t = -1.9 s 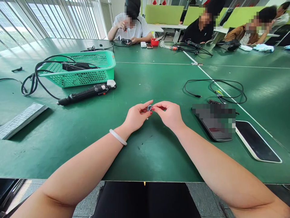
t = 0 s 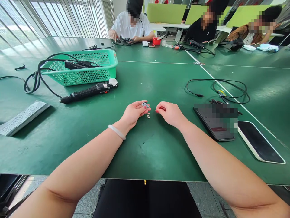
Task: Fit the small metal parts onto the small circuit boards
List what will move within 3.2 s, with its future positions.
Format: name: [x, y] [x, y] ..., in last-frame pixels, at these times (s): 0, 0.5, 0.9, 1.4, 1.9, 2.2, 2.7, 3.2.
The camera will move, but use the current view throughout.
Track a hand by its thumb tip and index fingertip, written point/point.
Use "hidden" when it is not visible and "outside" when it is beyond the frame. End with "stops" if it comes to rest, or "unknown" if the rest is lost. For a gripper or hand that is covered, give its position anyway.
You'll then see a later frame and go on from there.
left hand: [147, 107]/[148, 102] [155, 109]/[148, 105] [157, 109]/[148, 106] [158, 109]/[147, 108] [158, 109]/[148, 108] [155, 104]/[150, 104] [140, 102]/[141, 100] [143, 106]/[143, 103]
right hand: [158, 110]/[157, 113] [155, 104]/[154, 105] [155, 104]/[154, 106] [155, 105]/[154, 106] [154, 106]/[153, 106] [153, 107]/[151, 105] [150, 115]/[146, 114] [149, 115]/[147, 116]

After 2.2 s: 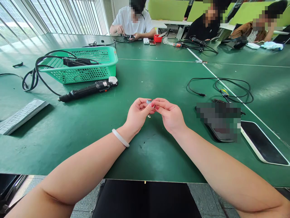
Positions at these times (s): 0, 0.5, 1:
small blue circuit board: [149, 102] [140, 101] [142, 103]
left hand: [156, 103]/[151, 103] [141, 101]/[141, 99] [144, 105]/[144, 102]
right hand: [155, 106]/[153, 104] [151, 114]/[147, 114] [150, 114]/[147, 115]

